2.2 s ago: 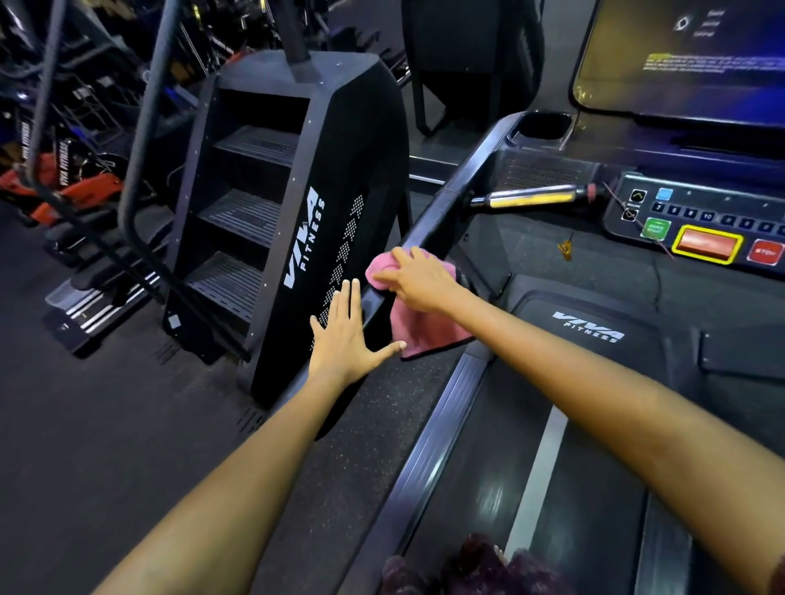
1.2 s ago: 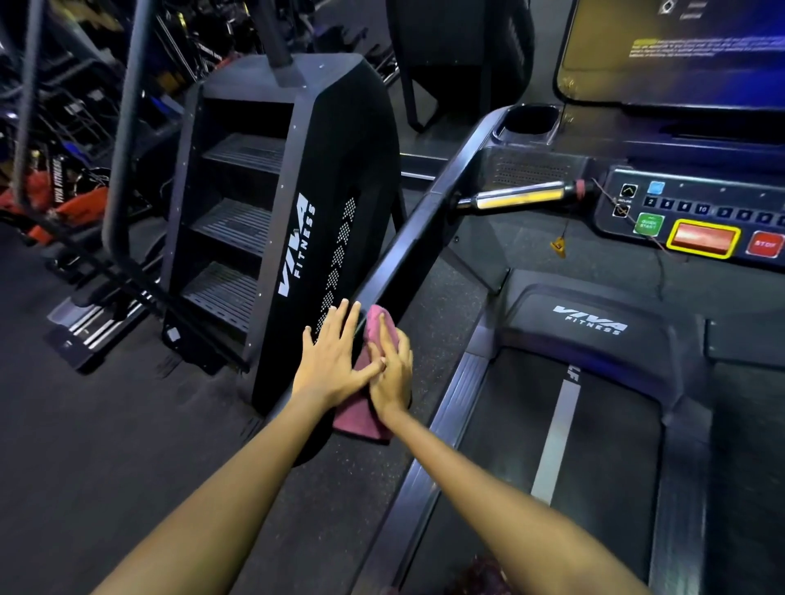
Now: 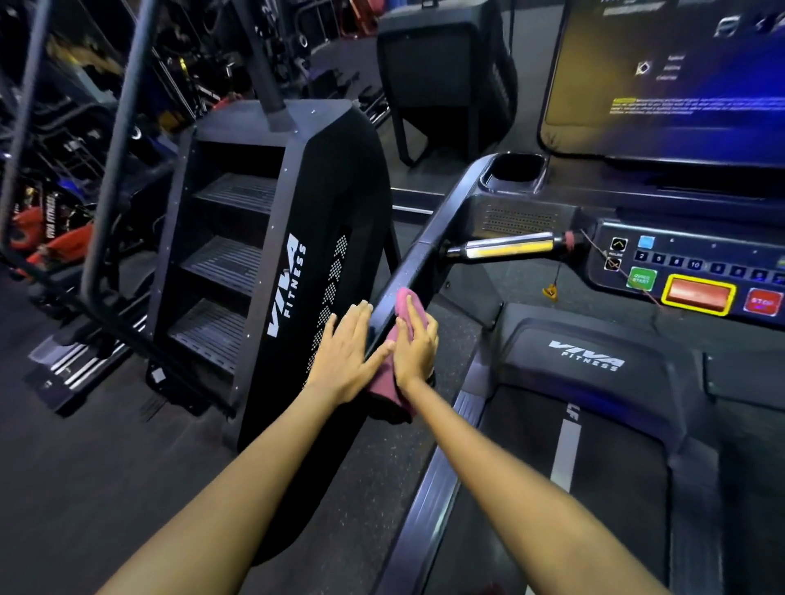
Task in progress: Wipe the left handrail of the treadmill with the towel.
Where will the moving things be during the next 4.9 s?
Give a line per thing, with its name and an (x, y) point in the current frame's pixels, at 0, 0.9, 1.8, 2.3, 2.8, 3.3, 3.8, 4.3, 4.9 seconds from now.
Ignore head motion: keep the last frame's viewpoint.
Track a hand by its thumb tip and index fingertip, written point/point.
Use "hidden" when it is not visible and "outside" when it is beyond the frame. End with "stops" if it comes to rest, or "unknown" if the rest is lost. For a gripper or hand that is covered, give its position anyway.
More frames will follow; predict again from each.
pink towel with black trim: (397, 356) (415, 339) (411, 338) (433, 313) (438, 306) (432, 314) (429, 320) (418, 327) (422, 329)
left hand: (392, 345)/(366, 305) (395, 346)/(370, 312) (391, 338)/(359, 304) (384, 335)/(350, 308) (381, 335)/(350, 310) (383, 337)/(348, 313) (372, 334)/(334, 328) (368, 338)/(325, 323) (338, 388)/(293, 378)
right hand: (403, 322)/(410, 297) (420, 303)/(430, 284) (406, 301)/(401, 285) (417, 276)/(411, 267) (407, 280)/(398, 274) (397, 286)/(389, 282) (392, 303)/(377, 295) (380, 313)/(366, 306) (373, 321)/(364, 316)

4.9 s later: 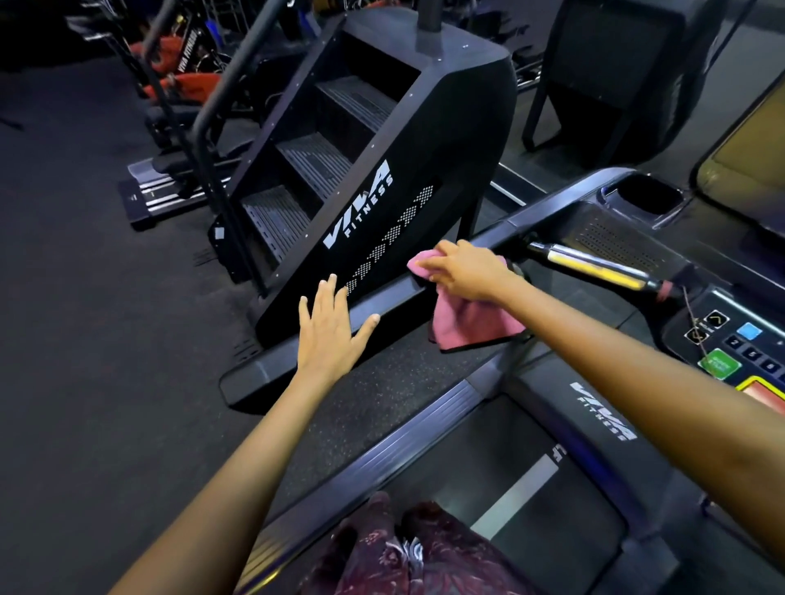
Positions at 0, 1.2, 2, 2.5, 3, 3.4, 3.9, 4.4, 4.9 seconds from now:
pink towel with black trim: (470, 303) (386, 331) (427, 290) (415, 301) (389, 294) (379, 284) (358, 305) (342, 320) (332, 321)
left hand: (371, 314)/(337, 286) (282, 366)/(261, 354) (280, 339)/(235, 354) (277, 339)/(225, 361) (247, 352)/(195, 372) (236, 364)/(206, 405) (232, 365)/(199, 401) (244, 364)/(203, 392) (236, 348)/(203, 388)
right hand: (429, 273)/(423, 265) (336, 324)/(310, 317) (368, 291)/(345, 307) (373, 330)/(328, 325) (355, 308)/(327, 332) (353, 288)/(327, 316) (322, 322)/(296, 329) (314, 331)/(291, 340) (303, 334)/(277, 345)

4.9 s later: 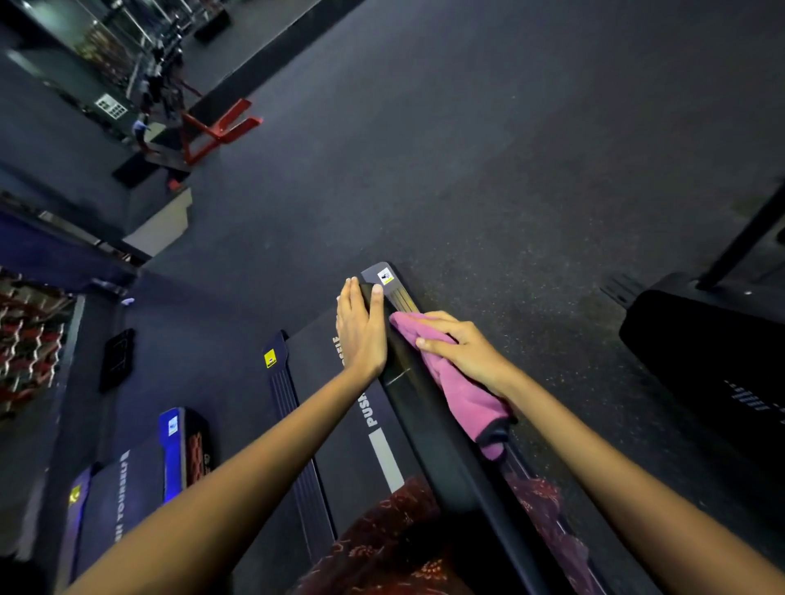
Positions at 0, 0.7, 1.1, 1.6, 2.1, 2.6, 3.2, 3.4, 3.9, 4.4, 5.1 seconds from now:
pink towel with black trim: (457, 382) (467, 381) (459, 382) (476, 424) (464, 490) outside outside outside outside outside outside
left hand: (373, 287)/(351, 275) (359, 288)/(351, 277) (346, 286)/(354, 282) (369, 304)/(369, 276) (379, 315)/(384, 302) (379, 325)/(386, 297) (416, 446)/(455, 402) (422, 525)/(487, 486) outside outside outside
right hand: (419, 347)/(408, 323) (423, 344)/(413, 326) (419, 352)/(402, 332) (426, 391)/(413, 372) (414, 423)/(405, 390) (440, 474)/(465, 459) outside outside outside outside outside

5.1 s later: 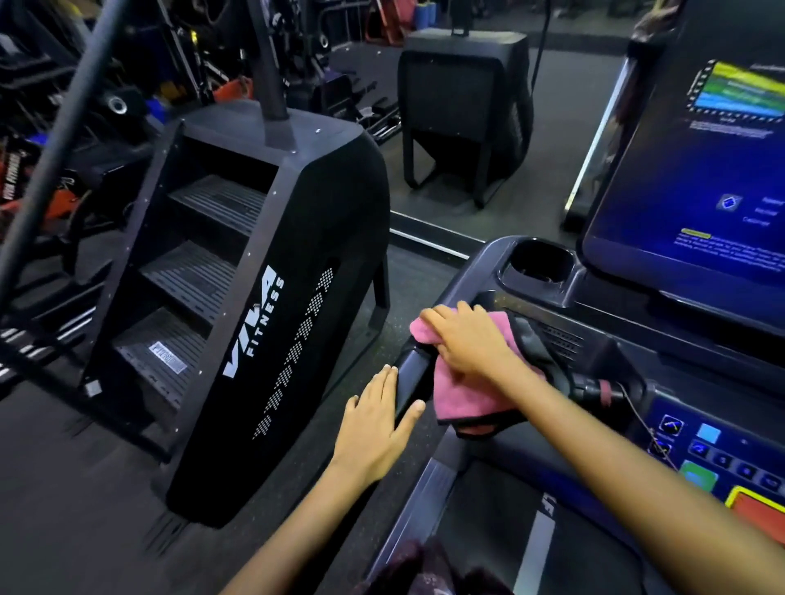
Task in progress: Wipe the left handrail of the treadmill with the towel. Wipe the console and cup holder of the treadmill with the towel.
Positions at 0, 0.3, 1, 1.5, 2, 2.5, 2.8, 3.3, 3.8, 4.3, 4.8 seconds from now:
pink towel with black trim: (478, 372) (474, 381) (487, 365) (489, 342) (489, 340) (491, 322) (508, 313) (518, 293) (516, 286) (507, 268) (501, 281)
left hand: (422, 399)/(393, 363) (430, 354)/(403, 327) (434, 357)/(410, 326) (443, 338)/(413, 314) (449, 310)/(410, 287) (443, 306)/(415, 291) (466, 277)/(443, 276) (466, 272)/(449, 271) (460, 266)/(443, 262) stops
right hand: (435, 341)/(429, 322) (423, 345)/(423, 330) (441, 320)/(433, 307) (441, 314)/(430, 305) (439, 314)/(423, 307) (447, 298)/(441, 290) (480, 287)/(478, 283) (492, 249)/(496, 246) (482, 257)/(477, 251) (476, 236)/(484, 232) (484, 241)/(490, 241)

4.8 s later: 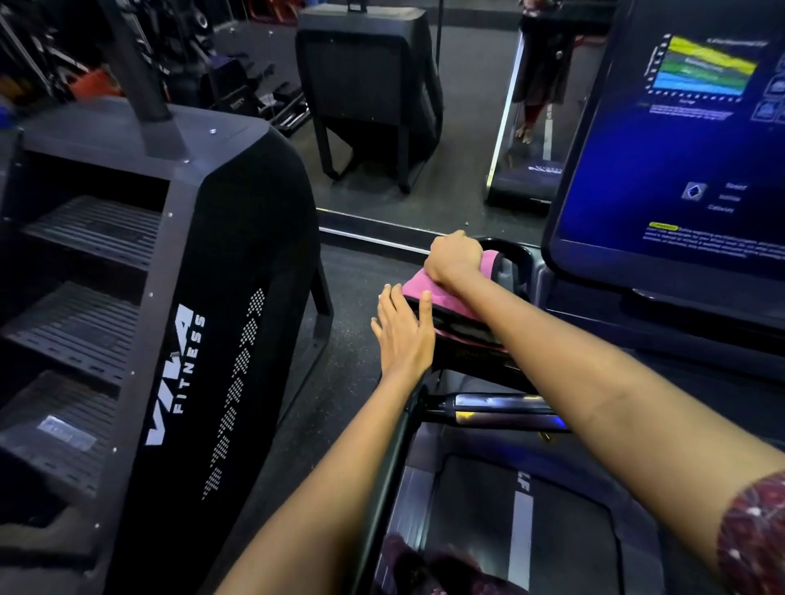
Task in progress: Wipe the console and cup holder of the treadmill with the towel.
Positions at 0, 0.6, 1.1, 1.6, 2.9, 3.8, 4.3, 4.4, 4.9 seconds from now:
pink towel with black trim: (464, 294) (496, 337) (554, 356) (520, 361) (541, 370) (506, 334) (506, 335) (509, 349) (506, 345)
left hand: (422, 293)/(398, 285) (423, 295)/(433, 296) (426, 300)/(428, 297) (439, 300)/(430, 300) (444, 277)/(439, 269) (444, 279)/(437, 269) (442, 275)/(438, 272) stops
right hand: (439, 253)/(444, 249) (467, 304)/(466, 296) (505, 319)/(494, 312) (487, 317)/(472, 315) (533, 331)/(547, 306) (519, 274)/(521, 273) (510, 275)/(512, 276) (508, 292)/(509, 293) (484, 288)/(490, 288)

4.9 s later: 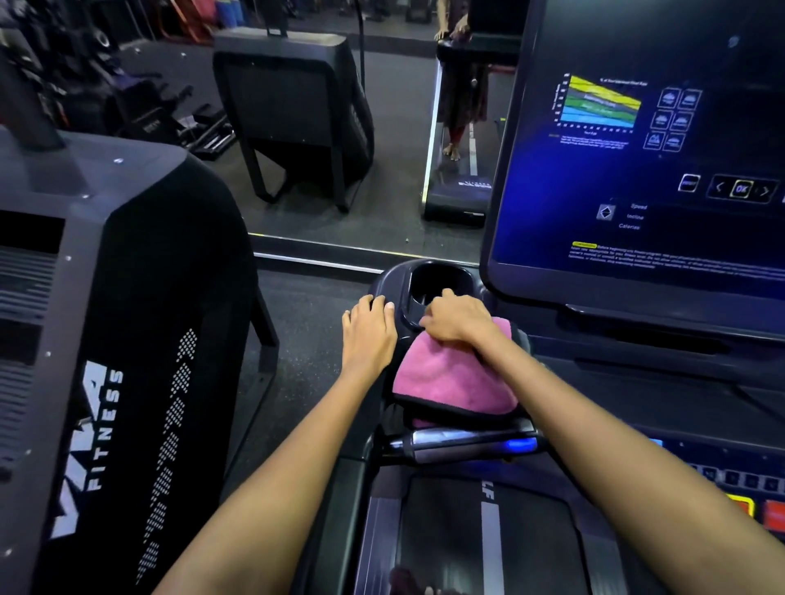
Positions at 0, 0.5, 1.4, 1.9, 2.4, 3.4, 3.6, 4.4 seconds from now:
pink towel with black trim: (456, 371) (456, 363) (470, 361) (457, 356) (477, 359) (445, 362) (443, 348) (447, 340)
right hand: (428, 316)/(435, 313) (426, 318)/(420, 330) (449, 319)/(442, 310) (420, 307)/(423, 304) (450, 338)/(444, 314) (411, 319)/(400, 319) (407, 300)/(403, 298) (424, 306)/(416, 302)

